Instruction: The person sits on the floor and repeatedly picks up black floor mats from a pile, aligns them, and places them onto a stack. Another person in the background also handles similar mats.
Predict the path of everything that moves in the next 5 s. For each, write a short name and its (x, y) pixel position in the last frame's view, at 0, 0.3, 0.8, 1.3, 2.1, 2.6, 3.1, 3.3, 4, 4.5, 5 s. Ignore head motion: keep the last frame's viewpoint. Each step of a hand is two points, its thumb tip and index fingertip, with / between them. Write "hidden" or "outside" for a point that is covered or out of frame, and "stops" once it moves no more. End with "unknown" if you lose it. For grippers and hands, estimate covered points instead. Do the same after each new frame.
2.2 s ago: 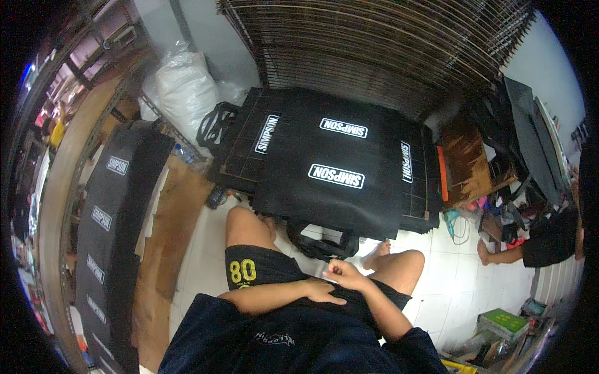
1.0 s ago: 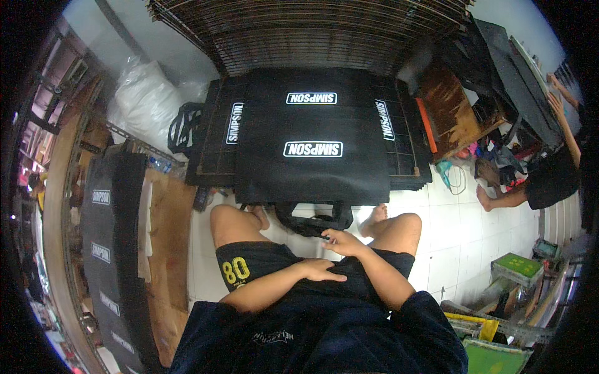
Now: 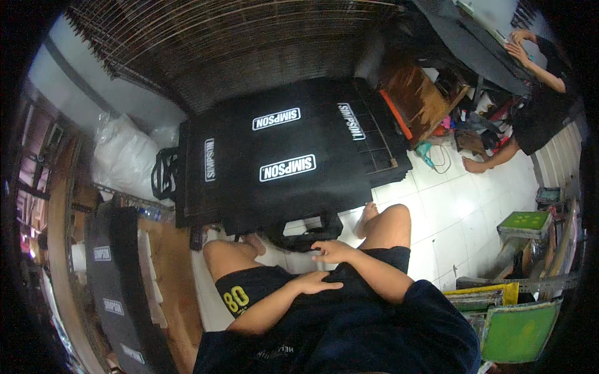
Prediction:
left hand: (341, 286)/(328, 279) (339, 285)/(324, 276) (342, 283)/(327, 273) (348, 276)/(333, 270) (348, 275)/(334, 269) (348, 276)/(333, 269) (349, 276)/(339, 273) (349, 275)/(340, 273) (348, 277)/(336, 272) (347, 279)/(335, 275) (340, 283)/(328, 271)
right hand: (312, 259)/(312, 247) (310, 259)/(309, 247) (311, 257)/(310, 246) (324, 249)/(322, 239) (326, 248)/(324, 238) (323, 249)/(322, 239) (324, 250)/(323, 239) (325, 248)/(324, 238) (325, 248)/(325, 237) (324, 249)/(323, 239) (317, 255)/(315, 241)

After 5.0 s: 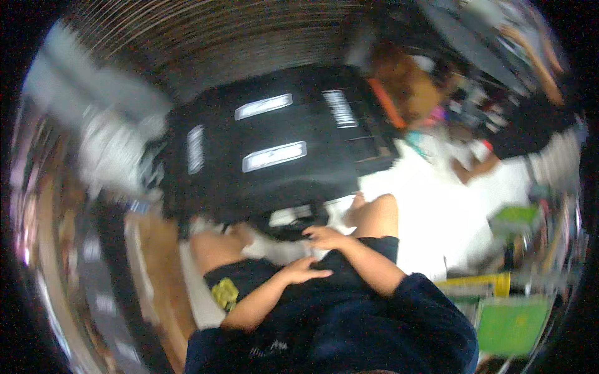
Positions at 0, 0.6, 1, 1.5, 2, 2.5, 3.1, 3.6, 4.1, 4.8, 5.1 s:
black SIMPSON tote bag: hidden hidden (504, 17) (477, 43) (505, 101) (304, 62) (69, 161) (69, 232) (170, 137) (108, 129) (89, 157)
left hand: (328, 274)/(316, 262) (322, 273)/(311, 261) (320, 233)/(318, 224) (389, 131)/(386, 137) (492, 63)/(478, 35) unknown
right hand: (304, 246)/(303, 231) (313, 207)/(310, 201) (543, 117)/(506, 84) (500, 83)/(497, 79) (466, 180)/(452, 158) (457, 203)/(438, 181) (249, 51)/(249, 41) (175, 188)/(159, 154) (32, 102)/(37, 97) unknown

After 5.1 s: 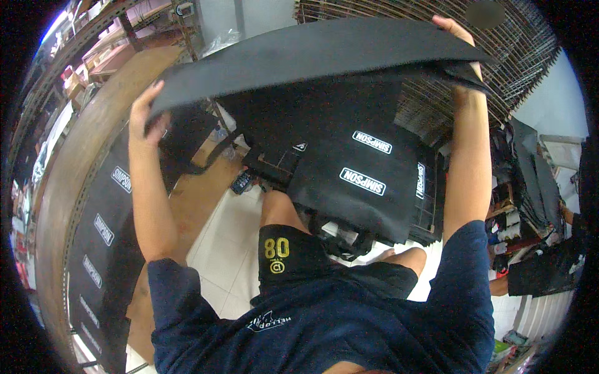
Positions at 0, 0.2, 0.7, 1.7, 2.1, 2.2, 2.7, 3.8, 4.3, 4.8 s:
black SIMPSON tote bag: (314, 75) (300, 108) (307, 88) (305, 142) (312, 143) (312, 143) (313, 143) (313, 142) (317, 139) (317, 139)
left hand: (161, 87)/(167, 81) (183, 61)/(188, 60) (241, 34)/(241, 35) (252, 151)/(251, 142) (257, 149)/(256, 142) (258, 150)/(257, 142) (257, 150)/(256, 142) (258, 151)/(257, 143) (269, 167)/(259, 158) (361, 265)/(363, 253)
right hand: (432, 18)/(422, 20) (403, 53)/(401, 53) (383, 64)/(382, 57) (332, 189)/(337, 180) (335, 189)/(340, 181) (335, 189)/(341, 182) (337, 188)/(342, 182) (338, 191)/(340, 187) (367, 212)/(370, 208) (374, 245)/(377, 238)

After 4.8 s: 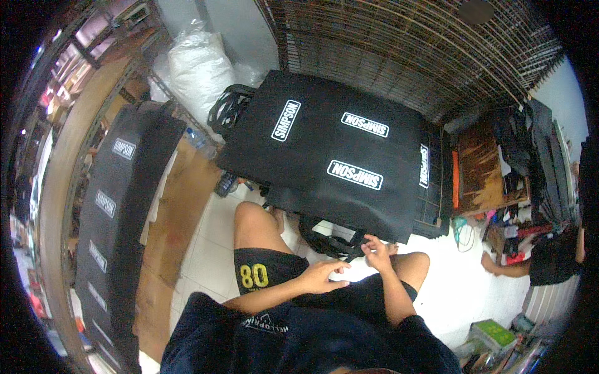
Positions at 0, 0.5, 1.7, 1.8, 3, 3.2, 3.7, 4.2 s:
left hand: (345, 283)/(346, 267) (355, 297)/(344, 289) (343, 282)/(337, 270) (343, 282)/(337, 270) (328, 279)/(324, 269) (328, 276)/(330, 264) (343, 266)/(339, 254) (424, 215)/(422, 233)
right hand: (364, 247)/(366, 238) (369, 249)/(373, 238) (374, 249)/(374, 242) (375, 247)/(376, 241) (368, 239)/(369, 234) (490, 211)/(483, 200) (566, 226)/(547, 192) (563, 255)/(564, 248)

